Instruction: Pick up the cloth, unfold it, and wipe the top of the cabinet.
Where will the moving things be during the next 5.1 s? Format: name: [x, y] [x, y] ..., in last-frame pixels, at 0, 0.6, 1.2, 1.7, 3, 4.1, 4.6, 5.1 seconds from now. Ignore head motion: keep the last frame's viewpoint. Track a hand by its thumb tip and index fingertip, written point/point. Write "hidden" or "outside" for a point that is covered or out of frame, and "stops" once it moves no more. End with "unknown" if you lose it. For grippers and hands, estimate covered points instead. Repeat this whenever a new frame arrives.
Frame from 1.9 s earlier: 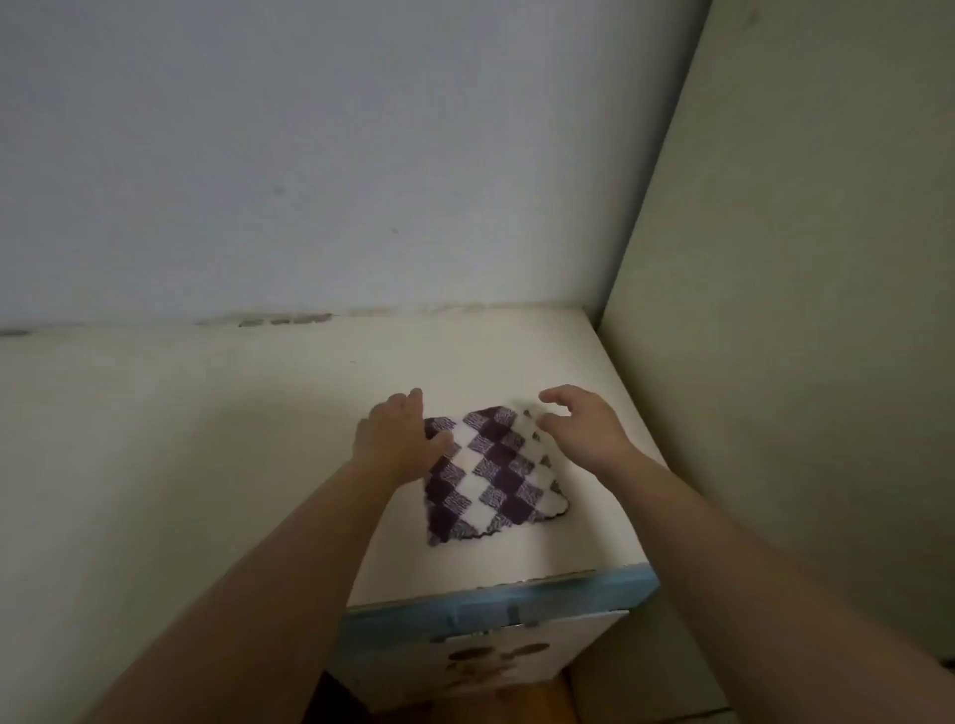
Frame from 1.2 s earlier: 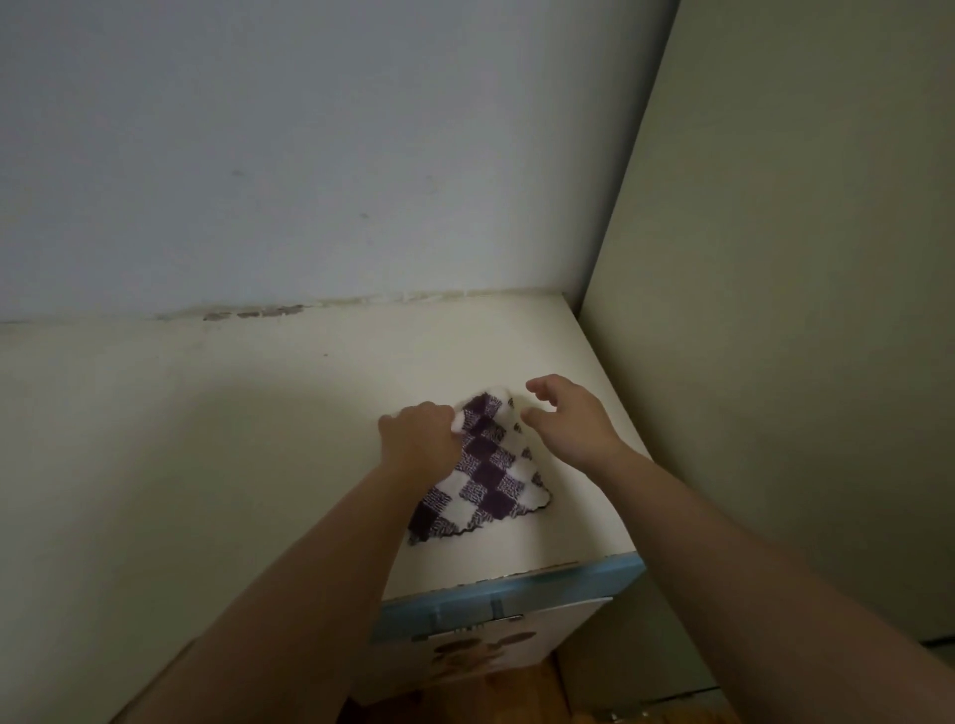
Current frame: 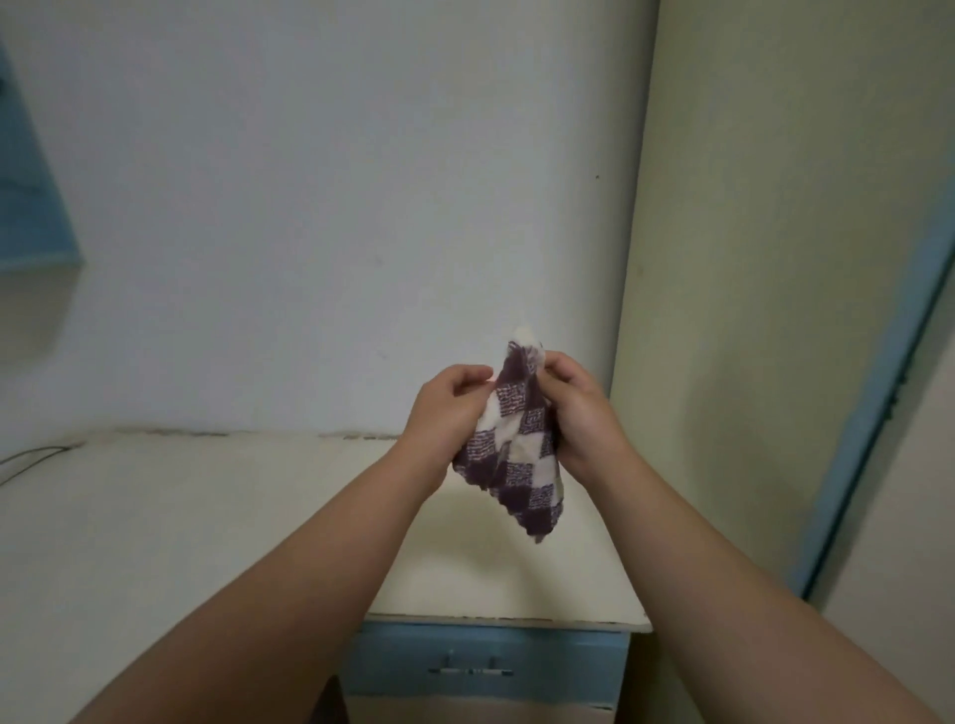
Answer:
purple and white checkered cloth: [516, 439] [719, 644] outside outside outside outside hidden hidden
left hand: [504, 382]/[499, 376] [685, 508]/[646, 520] outside outside outside outside unknown
right hand: [524, 371]/[515, 368] [673, 480]/[686, 481] outside outside outside outside unknown

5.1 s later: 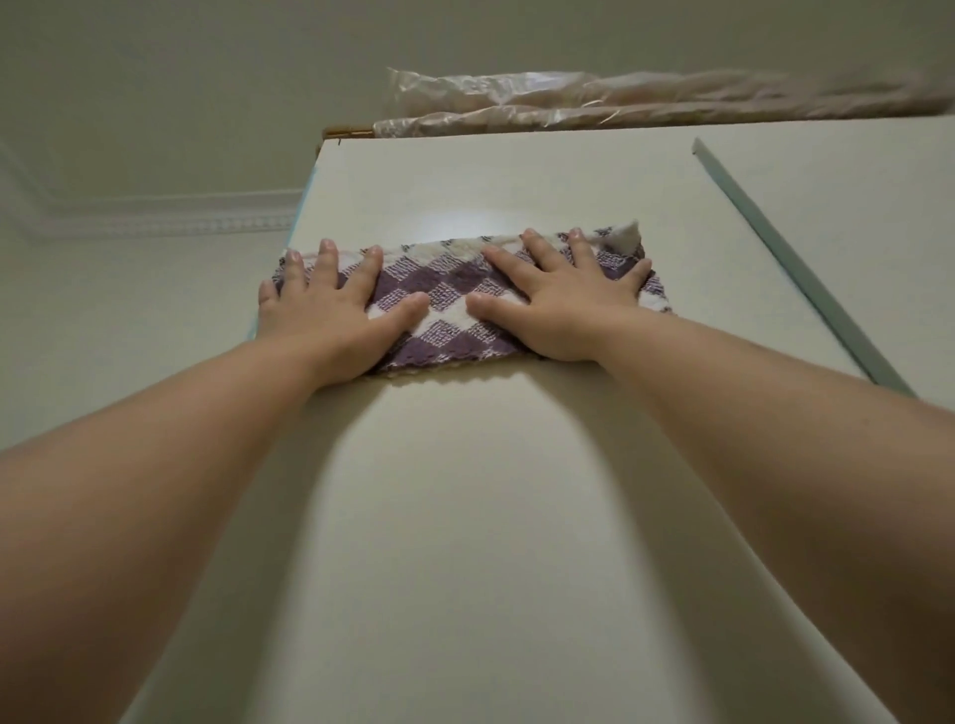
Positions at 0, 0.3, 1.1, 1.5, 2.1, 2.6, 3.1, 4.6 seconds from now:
purple and white checkered cloth: [454, 303] [619, 291] [533, 287] [412, 281] [512, 286] [628, 345] [668, 467] [496, 652]
left hand: [424, 296]/[378, 237] [595, 280]/[542, 219] [503, 282]/[453, 226] [386, 275]/[331, 227] [486, 281]/[442, 224] [609, 345]/[549, 273] [638, 469]/[559, 359] [475, 655]/[376, 484]
right hand: [469, 297]/[485, 240] [643, 286]/[652, 231] [562, 268]/[564, 222] [412, 250]/[416, 218] [526, 266]/[533, 223] [647, 328]/[665, 264] [688, 446]/[710, 357] [524, 647]/[549, 496]

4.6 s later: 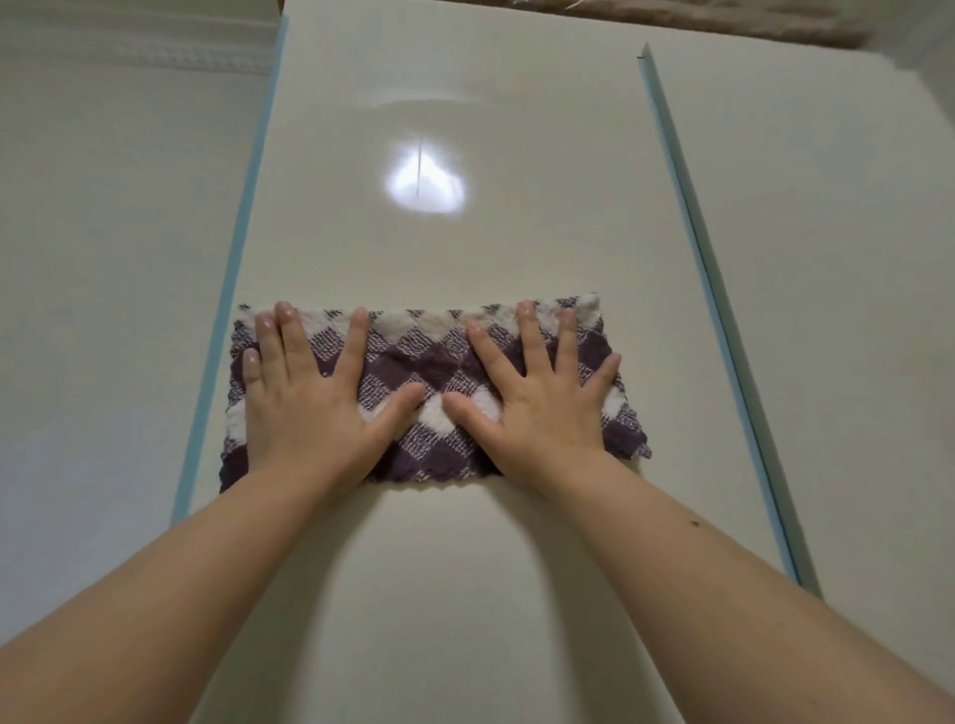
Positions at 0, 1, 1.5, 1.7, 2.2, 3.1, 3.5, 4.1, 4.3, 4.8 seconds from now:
purple and white checkered cloth: [430, 394] [598, 546] [459, 498] [393, 525] [346, 693] [499, 714] [582, 713] outside outside outside
left hand: [418, 383]/[355, 300] [592, 547]/[521, 443] [445, 496]/[384, 393] [369, 526]/[306, 430] [327, 701]/[258, 576] [496, 705]/[413, 584] [574, 701]/[486, 587] outside/[490, 639] outside/[444, 694] outside
right hand: [446, 392]/[470, 315] [622, 547]/[656, 458] [477, 501]/[523, 414] [402, 518]/[449, 429] [367, 675]/[427, 569] [534, 694]/[570, 581] [614, 693]/[650, 585] outside/[653, 658] outside/[617, 707] outside

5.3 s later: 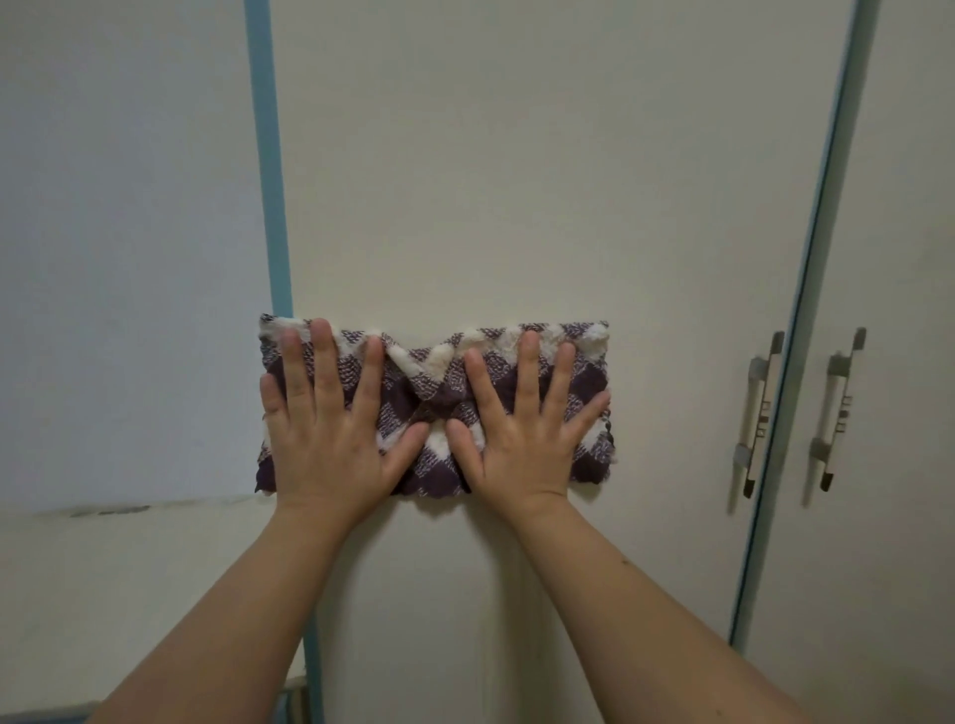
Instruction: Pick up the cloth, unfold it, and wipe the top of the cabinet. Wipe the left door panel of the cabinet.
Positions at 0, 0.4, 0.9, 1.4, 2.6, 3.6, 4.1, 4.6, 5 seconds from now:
purple and white checkered cloth: [434, 411] [477, 443] [601, 471] [571, 511] [621, 546] [423, 652] [418, 721] [659, 676] outside
left hand: [422, 407]/[362, 326] [470, 432]/[390, 368] [591, 461]/[540, 394] [553, 510]/[503, 444] [613, 557]/[563, 489] outside/[387, 670] outside outside/[408, 708] outside/[406, 704]
right hand: [455, 409]/[485, 342] [492, 437]/[513, 376] [616, 465]/[658, 409] [585, 501]/[639, 442] [638, 543]/[680, 489] [375, 653]/[361, 602] outside/[347, 695] [599, 674]/[640, 609] outside/[650, 656]

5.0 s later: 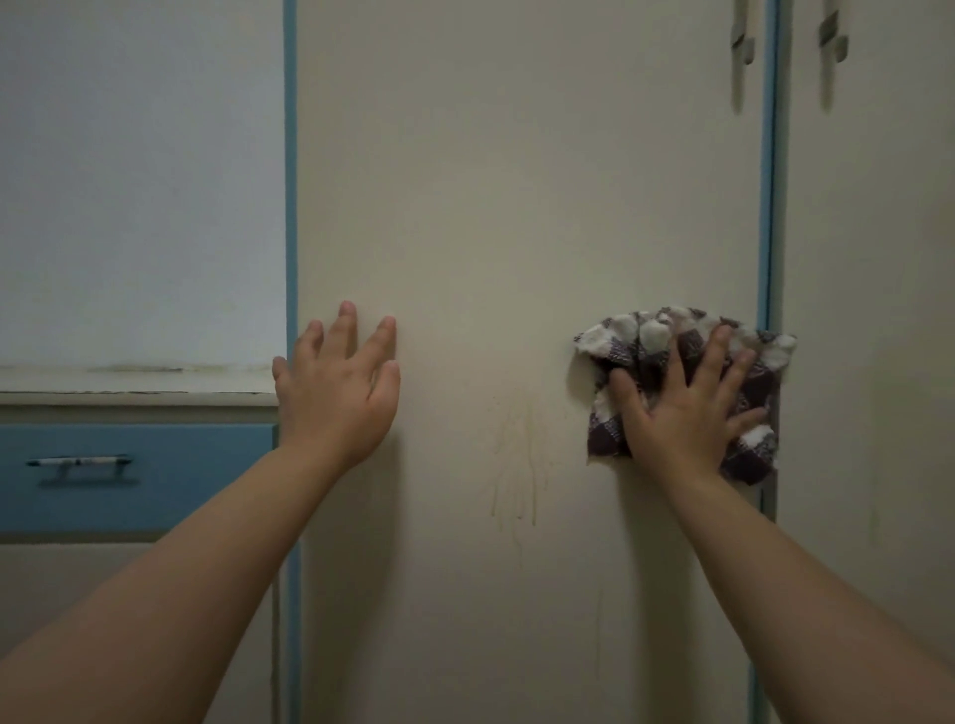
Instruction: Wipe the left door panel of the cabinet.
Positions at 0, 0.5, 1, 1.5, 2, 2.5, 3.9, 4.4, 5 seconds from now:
purple and white checkered cloth: [683, 393] [440, 392] [379, 474] [612, 481] [686, 572] [474, 561] [696, 635] outside outside
left hand: [386, 354]/[385, 307] [343, 391]/[342, 327] [394, 488]/[381, 419] [432, 531]/[402, 446] [430, 546]/[399, 463] [381, 594]/[350, 506] [448, 694]/[430, 605] [448, 693]/[430, 602] [460, 701]/[429, 608]
right hand: [613, 369]/[668, 322] [346, 417]/[377, 335] [326, 513]/[312, 437] [541, 497]/[558, 429] [619, 553]/[673, 502] [393, 577]/[426, 500] [635, 662]/[637, 585] outside/[660, 709] outside

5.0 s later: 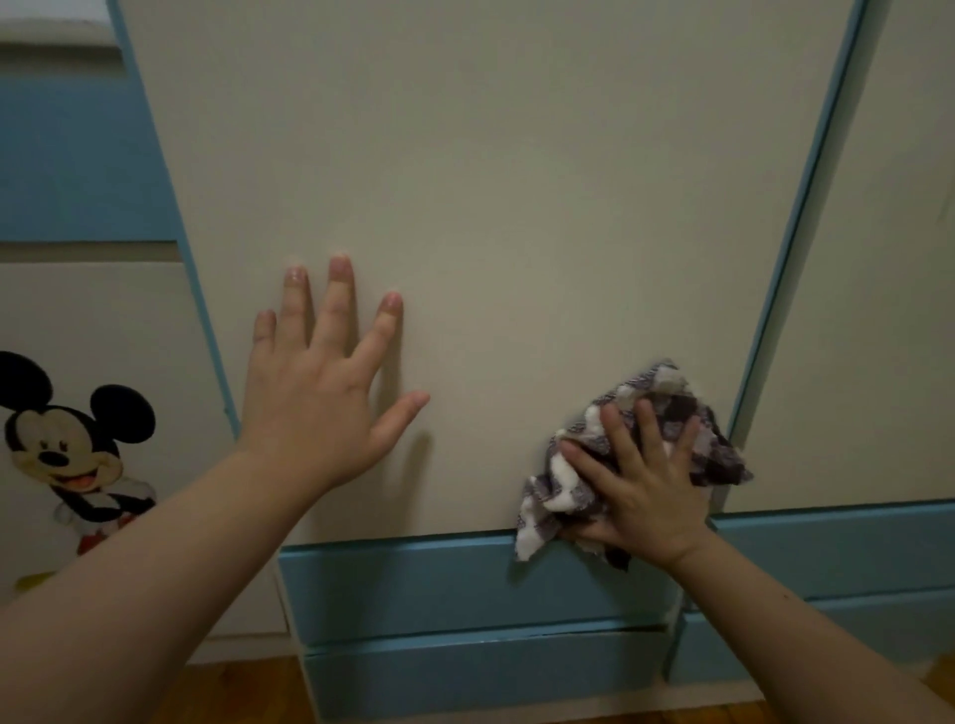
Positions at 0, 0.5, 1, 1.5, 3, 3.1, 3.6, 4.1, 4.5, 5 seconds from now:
purple and white checkered cloth: [630, 463] [402, 471] [299, 459] [285, 190] [264, 101] [247, 65] outside [759, 13] outside outside
left hand: [418, 384]/[379, 301] [318, 388]/[294, 294] [218, 435]/[210, 347] [247, 293]/[231, 208] [172, 167]/[149, 97] [150, 164]/[129, 89] [249, 102]/outside [397, 138]/[366, 9] outside outside
right hand: [554, 512]/[562, 423] [376, 534]/[336, 460] [281, 512]/[238, 442] [232, 257]/[197, 172] [189, 190]/[117, 43] [184, 155]/[96, 13] outside [639, 15]/outside outside outside

